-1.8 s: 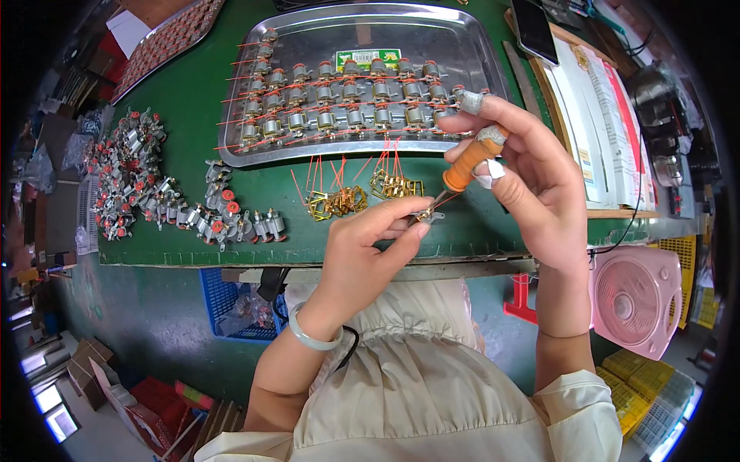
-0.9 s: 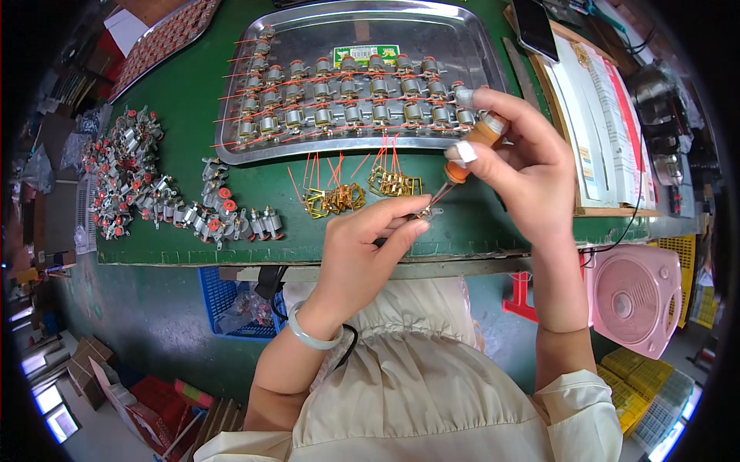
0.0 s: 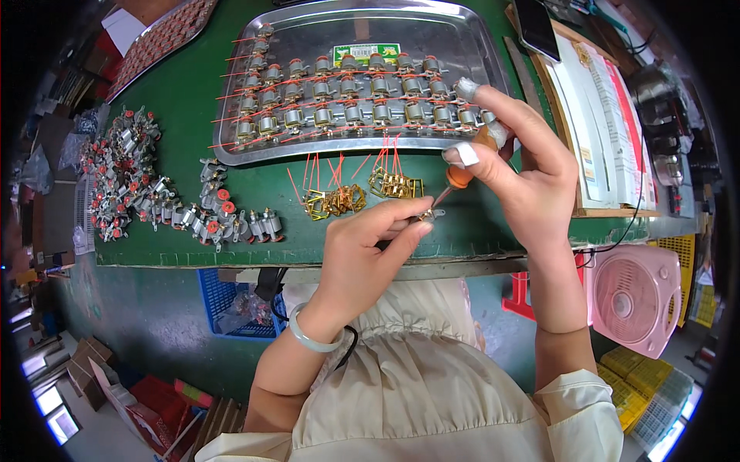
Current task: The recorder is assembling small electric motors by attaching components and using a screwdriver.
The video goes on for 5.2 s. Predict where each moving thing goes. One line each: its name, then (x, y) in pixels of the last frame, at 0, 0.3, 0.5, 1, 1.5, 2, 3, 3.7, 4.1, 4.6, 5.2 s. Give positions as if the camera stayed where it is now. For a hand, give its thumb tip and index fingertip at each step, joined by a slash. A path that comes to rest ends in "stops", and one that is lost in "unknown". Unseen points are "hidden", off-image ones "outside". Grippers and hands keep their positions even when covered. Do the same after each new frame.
orange-handled screwdriver: (472, 158) (472, 155) (471, 164) (503, 180) (509, 201) (515, 201) (448, 238) (431, 241) (461, 217) (464, 214) (473, 216)
small silver motor with orange cap: (422, 216) (423, 216) (424, 218) (422, 216) (425, 215) (428, 215) (373, 169) (370, 173) (407, 194) (412, 198) (419, 197)
left hand: (425, 229)/(426, 202) (422, 232)/(426, 202) (423, 231)/(426, 201) (422, 228)/(424, 202) (394, 200)/(419, 179) (401, 211)/(419, 177) (354, 182)/(359, 145) (348, 184)/(351, 144) (370, 191)/(383, 164) (385, 203)/(381, 186) (391, 205)/(383, 187)
right hand: (474, 154)/(480, 85) (474, 172)/(468, 105) (478, 175)/(471, 104) (485, 154)/(508, 160) (462, 196)/(450, 181) (476, 192)/(463, 178) (447, 246)/(446, 225) (427, 257)/(418, 211) (413, 225)/(421, 191) (424, 231)/(417, 205) (426, 231)/(422, 206)

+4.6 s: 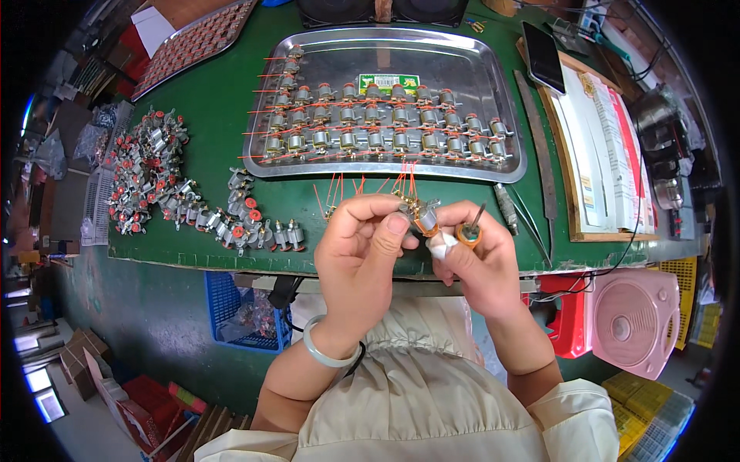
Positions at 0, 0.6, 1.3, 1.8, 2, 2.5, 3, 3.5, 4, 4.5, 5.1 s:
orange-handled screwdriver: (468, 233) (476, 235) (506, 243) (557, 241) (573, 240) (494, 290) (513, 256) (487, 254) (492, 126) hidden hidden
small silver motor with orange cap: (423, 217) (429, 216) (430, 220) (430, 212) (433, 213) (436, 217) (441, 220) (430, 211) (479, 115) (485, 108) (472, 105)
metal tweezers: (530, 224) (530, 224) (530, 224) (532, 214) (545, 212) (457, 246) (466, 266) (463, 234) (480, 240) stops
left hand: (399, 221)/(396, 205) (405, 222)/(398, 206) (408, 223)/(406, 205) (415, 228)/(411, 217) (417, 227)/(413, 216) (425, 236)/(417, 218) (433, 249)/(420, 220) (428, 242)/(411, 209) (403, 226)/(365, 171) (294, 232)/(291, 210) (230, 238)/(235, 224)
right hand: (433, 247)/(427, 224) (434, 247)/(431, 225) (469, 239)/(479, 198) (540, 227)/(546, 213) (550, 231)/(551, 215) (476, 269)/(473, 244) (472, 269)/(458, 261) (477, 248)/(482, 230) (495, 130)/(488, 110) (497, 113)/(485, 96) (476, 110)/(465, 94)

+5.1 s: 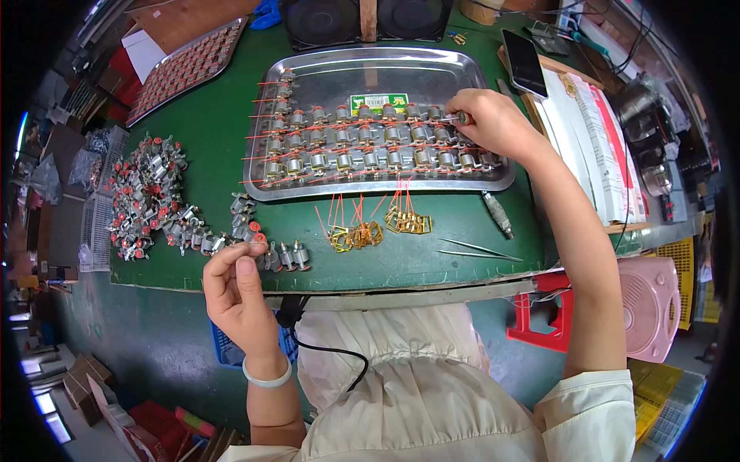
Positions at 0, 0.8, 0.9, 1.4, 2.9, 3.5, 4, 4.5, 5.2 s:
orange-handled screwdriver: hidden hidden hidden (326, 249) (400, 230) (452, 241) (465, 218) (463, 221) (429, 266)
small silver motor with orange cap: (301, 255) (289, 259) (288, 259) (277, 265) (340, 239) (333, 228) (399, 245) (397, 238) (361, 214)
brass bracket with red wire: hidden hidden hidden hidden hidden (422, 221) (423, 237) (402, 234) (366, 214)
left hand: (239, 260)/(243, 246) (293, 268)/(286, 241) (293, 268)/(285, 241) (294, 277)/(270, 253) (335, 244)/(324, 218) (323, 231)/(320, 213) (389, 242)/(385, 226) (382, 231)/(381, 218) (352, 219)/(346, 187)
right hand: (463, 122)/(452, 108) (318, 256)/(308, 242) (317, 258)/(310, 244) (292, 284)/(308, 252) (367, 238)/(371, 226) (445, 241)/(427, 200) (430, 237)/(420, 192) (422, 235)/(416, 194) (435, 279)/(422, 246)

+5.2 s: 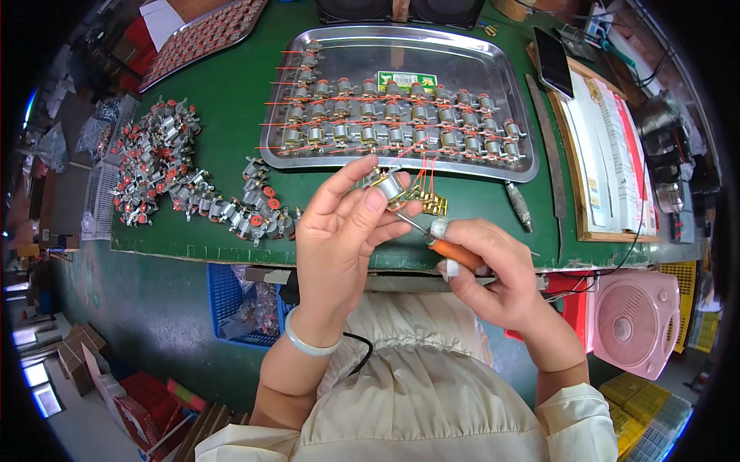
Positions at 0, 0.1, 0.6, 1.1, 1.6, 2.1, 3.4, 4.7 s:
orange-handled screwdriver: (451, 251) (449, 242) (443, 229) (440, 241) (443, 236) (437, 239) (489, 181) (481, 177)
small silver motor with orange cap: (388, 187) (383, 183) (380, 179) (380, 184) (381, 185) (382, 186) (436, 235) (437, 233)
brass bracket with red wire: (391, 189) (385, 187) (381, 181) (380, 187) (381, 187) (382, 188) (438, 235) (438, 232)
left hand: (378, 193)/(372, 160) (366, 188)/(366, 156) (367, 187)/(361, 156) (370, 194)/(357, 157) unknown
right hand: (455, 265)/(447, 229) (448, 266)/(442, 226) (447, 252)/(439, 224) (471, 230)/(439, 221) (480, 238)/(450, 223) (459, 216)/(429, 247) (483, 188)/(497, 136) (479, 177)/(485, 131)

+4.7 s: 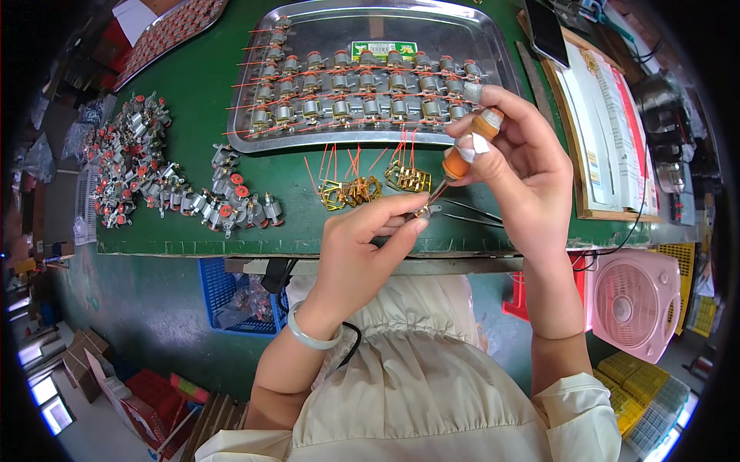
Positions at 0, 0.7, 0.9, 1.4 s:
orange-handled screwdriver: (467, 149) (455, 154) (460, 147) (446, 303)
right hand: (464, 148)/(470, 97) (471, 157)/(449, 91) (448, 145)/(455, 91) (476, 167)/(465, 144)

